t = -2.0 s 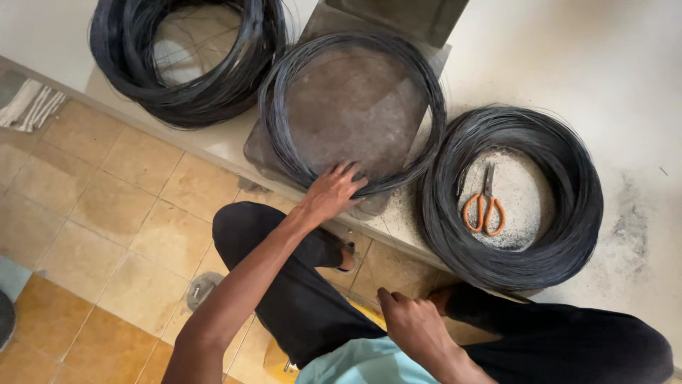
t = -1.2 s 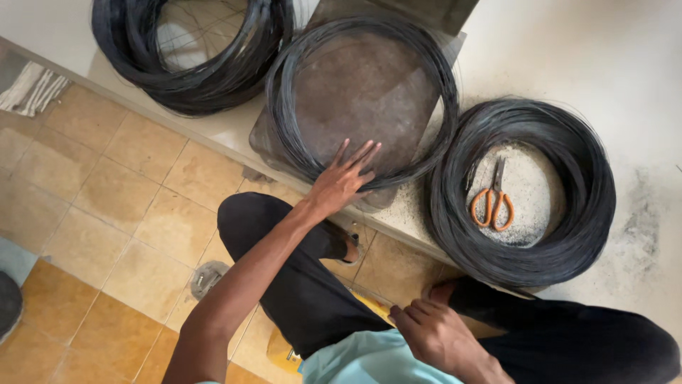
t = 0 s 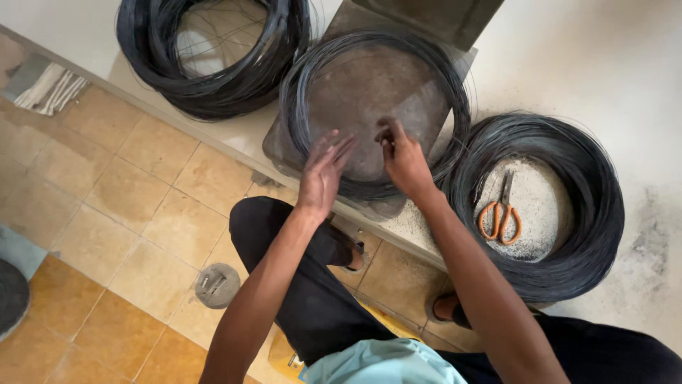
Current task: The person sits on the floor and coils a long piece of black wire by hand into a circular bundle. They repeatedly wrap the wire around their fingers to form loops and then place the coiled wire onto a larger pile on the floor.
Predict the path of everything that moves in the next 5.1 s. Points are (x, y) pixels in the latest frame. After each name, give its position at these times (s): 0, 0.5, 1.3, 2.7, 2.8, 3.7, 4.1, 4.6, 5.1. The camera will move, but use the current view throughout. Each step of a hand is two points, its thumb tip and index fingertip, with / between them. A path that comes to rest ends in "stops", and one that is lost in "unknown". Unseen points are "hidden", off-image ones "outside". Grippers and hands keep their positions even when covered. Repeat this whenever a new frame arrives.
left hand: (334, 149)/(335, 131) (344, 148)/(344, 128) (364, 178)/(365, 176) (378, 195)/(376, 181) (387, 205)/(376, 179) (380, 201)/(382, 183) (382, 189)/(385, 172) (377, 191)/(384, 176) (381, 200)/(382, 173)
right hand: (386, 142)/(379, 121) (364, 149)/(371, 137) (389, 150)/(378, 134) (374, 113)/(374, 100) (373, 119)/(368, 97) (386, 206)/(386, 192) (366, 200)/(366, 183) (376, 213)/(383, 222) (398, 225)/(405, 240)

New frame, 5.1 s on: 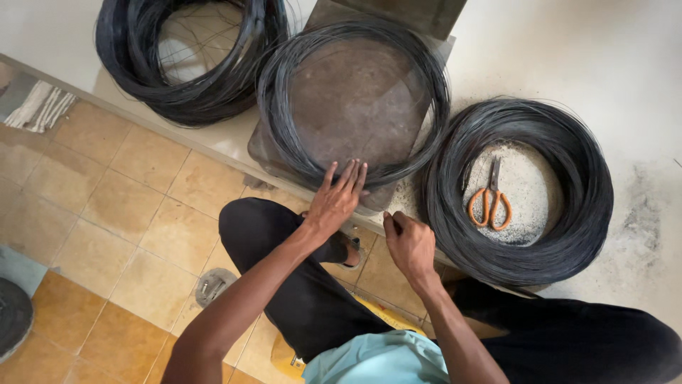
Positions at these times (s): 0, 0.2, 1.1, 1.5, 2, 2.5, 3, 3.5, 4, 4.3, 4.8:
left hand: (368, 193)/(367, 166) (369, 190)/(368, 164) (369, 187)/(368, 177) (359, 200)/(366, 182) (371, 209)/(367, 192) (364, 197)/(368, 186) (362, 195)/(369, 185) (364, 194)/(369, 185) (364, 194)/(366, 183) (363, 187)/(369, 175) (365, 187)/(367, 179)
right hand: (386, 217)/(394, 232) (382, 229)/(391, 244) (379, 245)/(386, 254) (375, 223)/(386, 235) (366, 216)/(370, 237) (368, 222)/(374, 238) (367, 217)/(370, 226) (383, 186)/(391, 190) (346, 116)/(345, 115) (359, 167)/(364, 160) (364, 174)/(362, 171)

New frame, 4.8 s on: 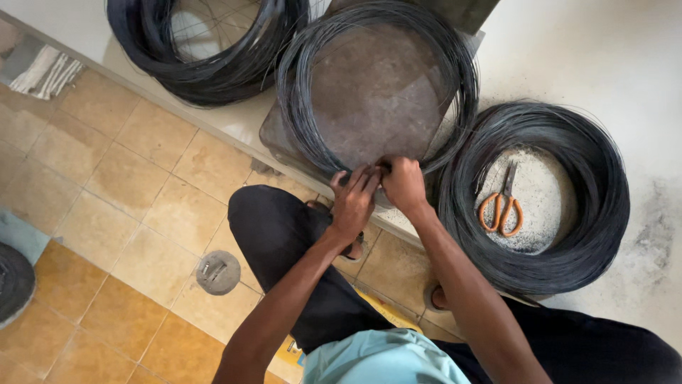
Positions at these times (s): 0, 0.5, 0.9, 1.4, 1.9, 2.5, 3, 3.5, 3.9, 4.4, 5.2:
left hand: (377, 183)/(381, 175) (379, 186)/(382, 173) (377, 191)/(381, 178) (375, 185)/(381, 169) (388, 169)/(389, 152) (391, 199)/(398, 182) (392, 200)/(400, 187) (393, 202)/(405, 190) (398, 199)/(405, 194) (395, 201)/(407, 194) (387, 200)/(399, 185)
right hand: (377, 169)/(375, 166) (380, 166)/(385, 159) (409, 178)/(410, 204) (412, 181)/(392, 186) (383, 178)/(383, 171) (404, 199)/(407, 201) (408, 216)/(407, 222) (415, 230)/(417, 240) (408, 174)/(411, 177) (447, 201)/(437, 220) (370, 116)/(371, 119)

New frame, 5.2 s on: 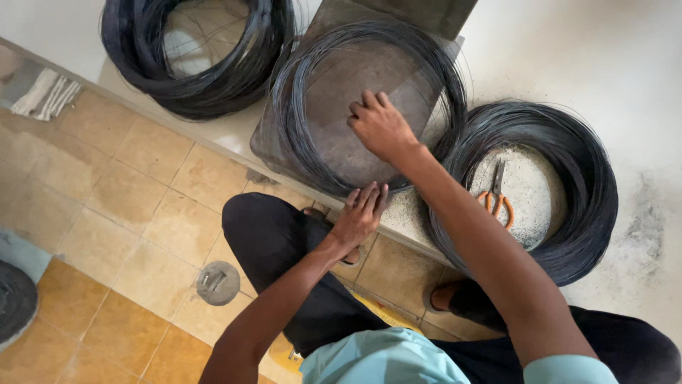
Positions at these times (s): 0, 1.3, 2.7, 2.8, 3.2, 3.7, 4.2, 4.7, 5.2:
thin black wire coil: (369, 109) (384, 132) (392, 133) (389, 132) stops
left hand: (378, 203)/(388, 188) (402, 226)/(407, 219) (415, 217)/(420, 208) (411, 222)/(417, 209) (403, 220)/(412, 213) (406, 222)/(410, 217) (401, 223)/(404, 222) (401, 223)/(403, 221) (404, 219)/(410, 213)
right hand: (355, 122)/(357, 125) (416, 234)/(419, 209) (435, 239)/(424, 229) (438, 235)/(426, 227) (428, 222)/(428, 227) (423, 247)/(424, 254) (411, 229)/(414, 231) (400, 184)/(400, 177) (414, 218)/(413, 213)

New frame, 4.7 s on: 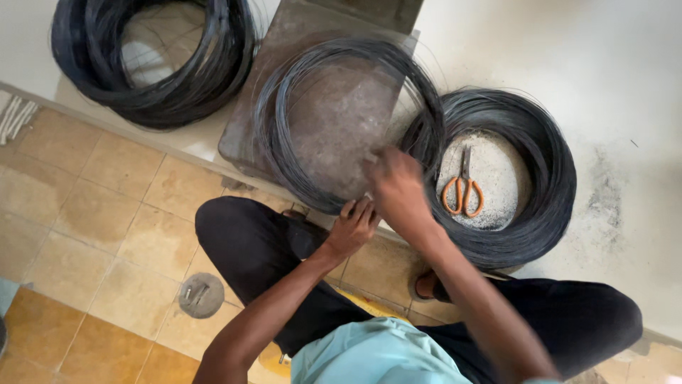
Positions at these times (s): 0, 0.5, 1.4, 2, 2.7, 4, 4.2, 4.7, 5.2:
left hand: (375, 214)/(376, 212) (377, 210)/(381, 203) (384, 202)/(390, 193) (374, 202)/(382, 191) (374, 208)/(378, 201) (379, 206)/(383, 199) (379, 202)/(384, 195) (373, 195)/(379, 183) (367, 204)/(384, 168)
right hand: (368, 175)/(367, 168) (388, 208)/(387, 204) (383, 214)/(385, 223) (392, 227)/(398, 234) (377, 174)/(375, 172) (385, 210)/(387, 200) (370, 213)/(373, 188) (374, 200)/(372, 205) (401, 223)/(404, 220)

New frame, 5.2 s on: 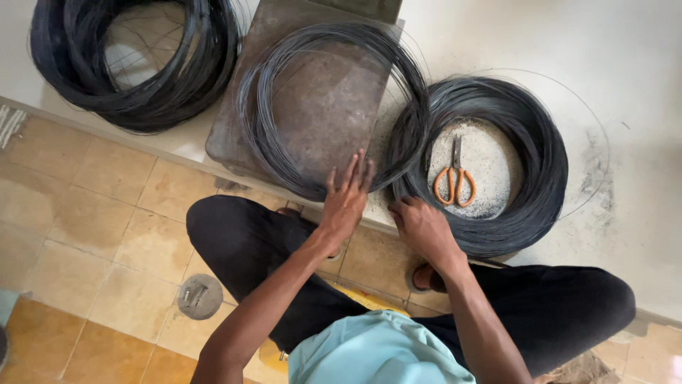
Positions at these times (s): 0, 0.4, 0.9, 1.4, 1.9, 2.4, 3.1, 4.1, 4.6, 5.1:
left hand: (357, 198)/(372, 161) (359, 198)/(385, 172) (369, 218)/(384, 172) (421, 231)/(418, 169) (456, 225)/(467, 170) (459, 235)/(466, 175) (462, 241)/(468, 177) (464, 241)/(466, 177) (465, 247)/(457, 185) (465, 241)/(465, 174)
right hand: (391, 215)/(394, 213) (396, 177)/(399, 163) (401, 179)/(404, 171) (431, 205)/(438, 191) (475, 208)/(479, 202) (481, 218)/(485, 211) (495, 217)/(488, 211) (490, 223)/(488, 220) (494, 218)/(493, 214) (489, 215)/(483, 214)

